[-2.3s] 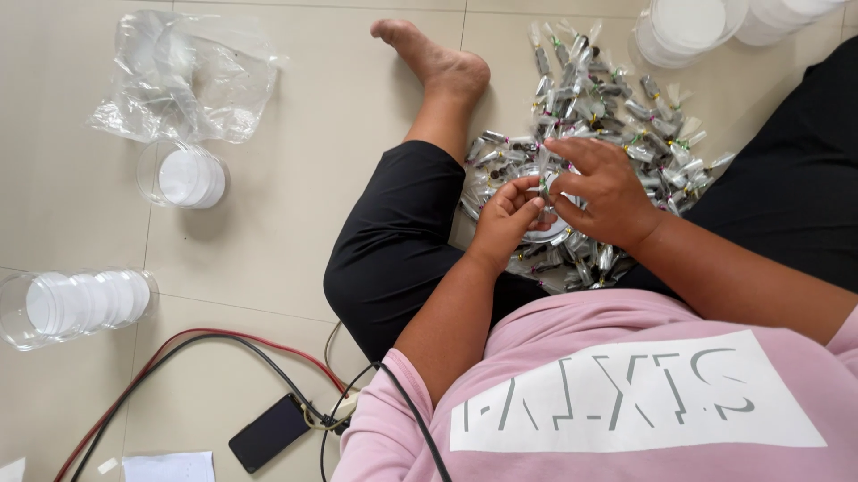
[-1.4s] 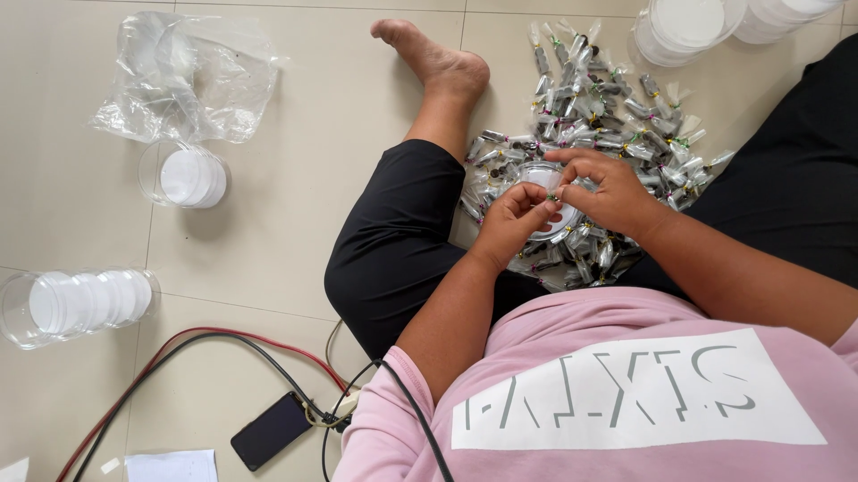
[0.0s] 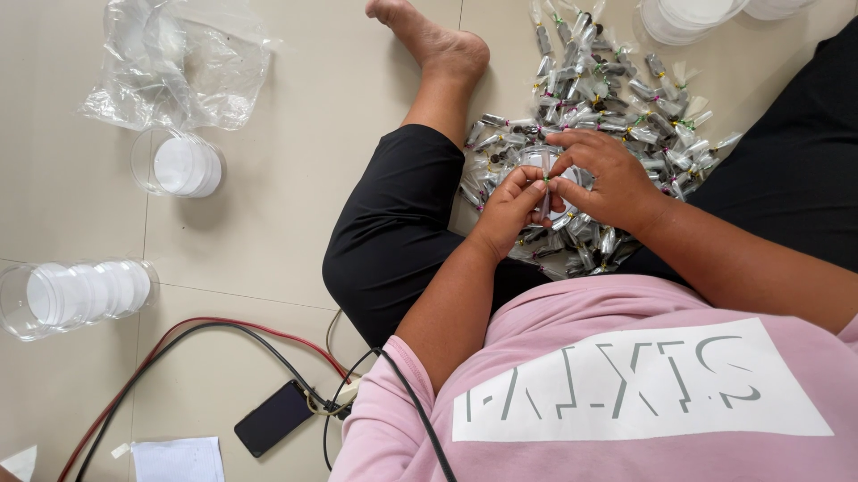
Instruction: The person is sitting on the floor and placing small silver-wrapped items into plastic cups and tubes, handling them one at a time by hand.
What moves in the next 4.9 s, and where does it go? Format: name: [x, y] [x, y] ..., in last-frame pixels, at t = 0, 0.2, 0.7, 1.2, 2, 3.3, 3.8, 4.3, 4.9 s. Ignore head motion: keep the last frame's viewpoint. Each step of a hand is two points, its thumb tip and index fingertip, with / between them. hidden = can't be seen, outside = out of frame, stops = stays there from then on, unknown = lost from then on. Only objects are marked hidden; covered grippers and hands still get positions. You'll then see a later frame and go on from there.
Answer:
left hand: [540, 183]/[545, 176] [542, 184]/[544, 178] [540, 181]/[543, 179] [545, 185]/[546, 181] [540, 177]/[549, 165] [544, 180]/[545, 161] [556, 190]/[551, 172] [552, 186]/[550, 174] [541, 179]/[546, 173]
right hand: [553, 184]/[557, 176] [554, 177]/[560, 179] [563, 175]/[554, 168] [554, 180]/[559, 179] [561, 173]/[549, 157] [558, 177]/[560, 173] [554, 180]/[561, 187] [548, 179]/[555, 177] [549, 174]/[556, 168]

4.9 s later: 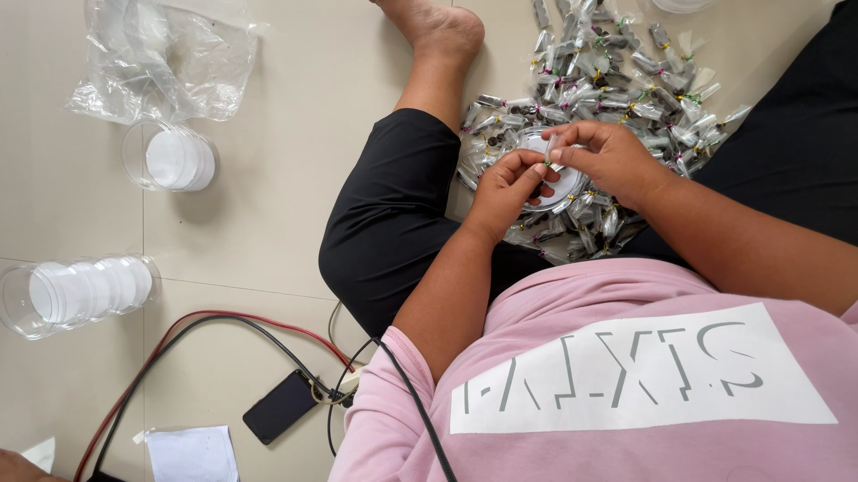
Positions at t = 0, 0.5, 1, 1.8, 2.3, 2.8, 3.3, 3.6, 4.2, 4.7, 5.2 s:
silver-wrapped packet with green tie: [547, 162] [544, 178] [543, 185] [541, 165] [539, 165] [539, 165] hidden hidden hidden hidden hidden
silver-wrapped packet of dark pieces with green tie: hidden hidden hidden [632, 41] [629, 54] [578, 110] [535, 190] [547, 200] [553, 214] [547, 192] [552, 190]
left hand: [541, 167]/[546, 160] [528, 170]/[525, 152] [531, 179]/[520, 158] [535, 166]/[516, 137] [536, 171]/[521, 146] [525, 151]/[527, 124] [528, 183]/[531, 172] [539, 200]/[538, 194] [550, 218]/[549, 207] [542, 192]/[542, 182] [550, 190]/[548, 180]
right hand: [549, 162]/[557, 156] [558, 151]/[564, 152] [556, 196]/[551, 180] [630, 64]/[623, 45] [625, 64]/[629, 57] [584, 110]/[571, 110] [545, 191]/[536, 196] [562, 208]/[556, 196] [563, 216]/[564, 214] [565, 198]/[559, 190] [564, 197]/[564, 190]

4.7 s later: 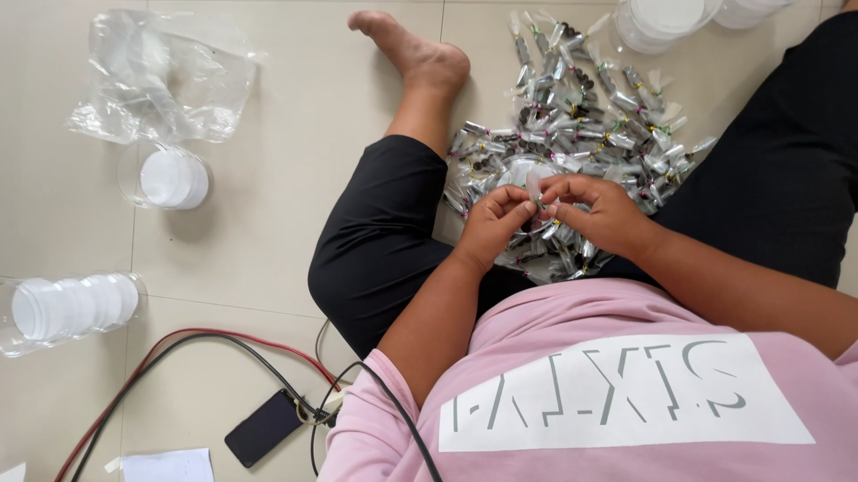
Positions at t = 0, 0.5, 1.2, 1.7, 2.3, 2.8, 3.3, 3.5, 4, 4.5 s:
silver-wrapped packet of dark pieces with green tie: [538, 206] [542, 204] [546, 202] [538, 208] [538, 205] [544, 206] [549, 206] [548, 207] [550, 204] [540, 186]
left hand: [533, 207]/[533, 197] [540, 205]/[538, 195] [542, 203]/[541, 195] [534, 200]/[535, 195] [535, 202]/[540, 195] [541, 203]/[548, 198] [546, 207]/[553, 202] [548, 213]/[555, 200] [552, 220]/[551, 198] [551, 205]/[546, 197]
right hand: [554, 211]/[549, 204] [554, 211]/[553, 204] [554, 203]/[556, 196] [551, 200]/[552, 201] [561, 195]/[541, 198] [554, 201]/[545, 202] [553, 207]/[554, 203] [554, 203]/[557, 200] [557, 207]/[562, 207] [556, 193]/[556, 198]

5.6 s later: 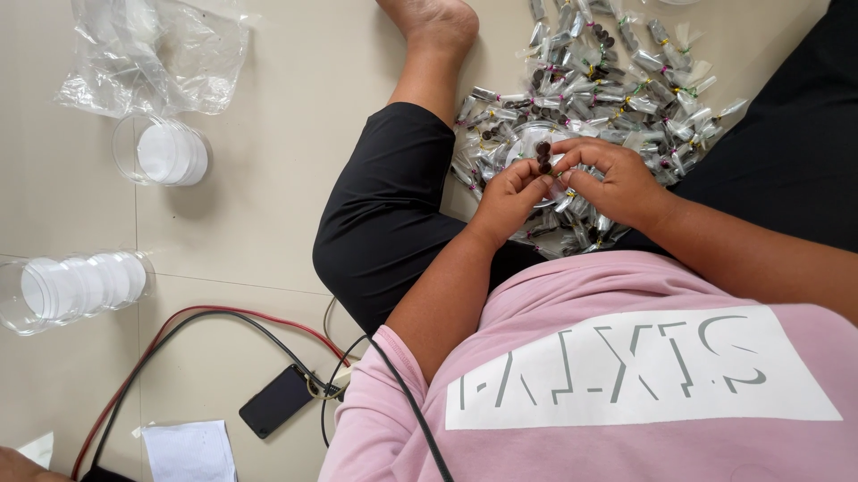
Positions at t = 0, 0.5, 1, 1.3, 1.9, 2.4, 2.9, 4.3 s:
silver-wrapped packet of dark pieces with green tie: [544, 162] [545, 162] [532, 178] [533, 182] [549, 178] [548, 180] [551, 174] [535, 171]
left hand: [550, 178]/[553, 178] [552, 178]/[555, 177] [536, 194]/[537, 194] [536, 197]/[537, 196] [545, 198]/[549, 196] [545, 198]/[547, 192] [549, 199]/[550, 191] [544, 191]/[537, 182]
right hand: [569, 175]/[560, 173] [566, 179]/[560, 175] [548, 189]/[544, 187] [546, 193]/[548, 189] [550, 190]/[543, 188] [549, 189]/[551, 187] [555, 190]/[551, 191] [565, 175]/[563, 177]

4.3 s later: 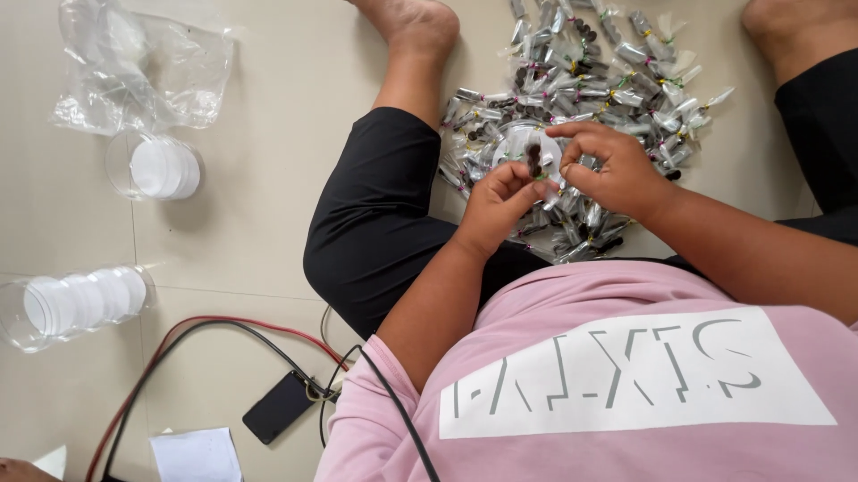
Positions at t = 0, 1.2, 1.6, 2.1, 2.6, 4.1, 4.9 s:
silver-wrapped packet of dark pieces with green tie: [536, 165] [560, 163] [563, 160] [559, 152] [558, 156] [574, 149] [539, 155]
left hand: [546, 185]/[538, 176] [558, 185]/[557, 184] [560, 189]/[554, 180] [552, 175]/[549, 162] [554, 180]/[550, 172] [545, 183]/[546, 167] [532, 178]/[522, 171]
right hand: [567, 167]/[565, 170] [563, 173]/[566, 177] [561, 170]/[568, 171] [560, 165]/[562, 169] [564, 178]/[563, 169] [562, 167]/[559, 148] [587, 146]/[582, 132]

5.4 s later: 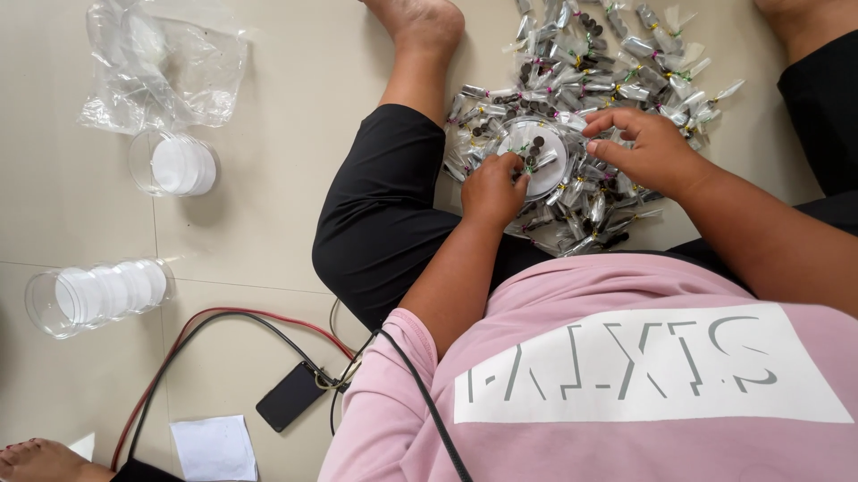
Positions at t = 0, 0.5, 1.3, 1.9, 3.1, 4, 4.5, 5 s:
silver-wrapped packet of dark pieces with green tie: [532, 151] [536, 157] [539, 159] [551, 145] [551, 145] [551, 145] hidden hidden
silver-wrapped packet with pink tie: hidden hidden hidden hidden [687, 116] [698, 88] [665, 114] [724, 248]
left hand: [525, 182]/[519, 173] [525, 183]/[527, 168] [527, 188]/[536, 163] [532, 187]/[544, 164] [503, 161]/[480, 141] [520, 176]/[488, 148] [605, 193]/[595, 148] [711, 278]/[713, 252]
right hand: [590, 149]/[588, 137] [581, 170]/[575, 159] [573, 185]/[565, 167] [577, 183]/[565, 164] [676, 125]/[679, 109] [717, 84]/[705, 76] [704, 117]/[690, 138] [745, 259]/[747, 239]

